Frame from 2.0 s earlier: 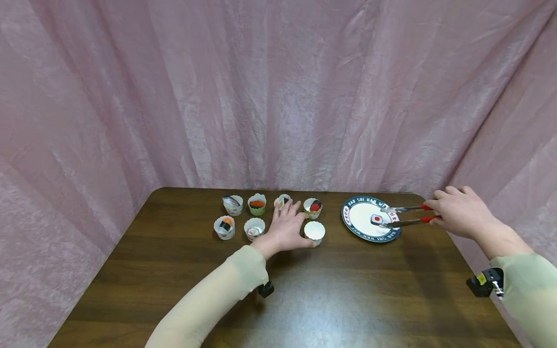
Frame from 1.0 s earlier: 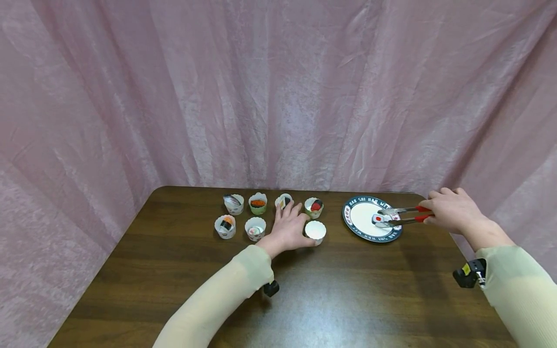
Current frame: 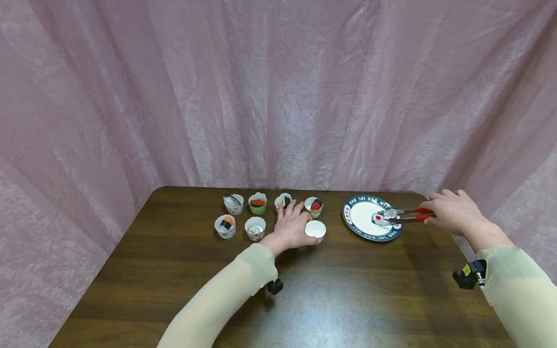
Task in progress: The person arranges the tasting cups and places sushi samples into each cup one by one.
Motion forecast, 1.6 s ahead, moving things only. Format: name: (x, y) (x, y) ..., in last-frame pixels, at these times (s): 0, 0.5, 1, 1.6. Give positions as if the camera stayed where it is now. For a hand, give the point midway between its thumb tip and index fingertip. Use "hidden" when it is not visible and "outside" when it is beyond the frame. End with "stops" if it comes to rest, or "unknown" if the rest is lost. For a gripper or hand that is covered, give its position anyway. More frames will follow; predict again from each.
red-handled metal tongs: (416, 216) (416, 215) (409, 211) (391, 208)
maki roll with red center: (378, 218) (378, 218) (371, 215) (353, 214)
right hand: (418, 218) (418, 217) (413, 213) (397, 208)

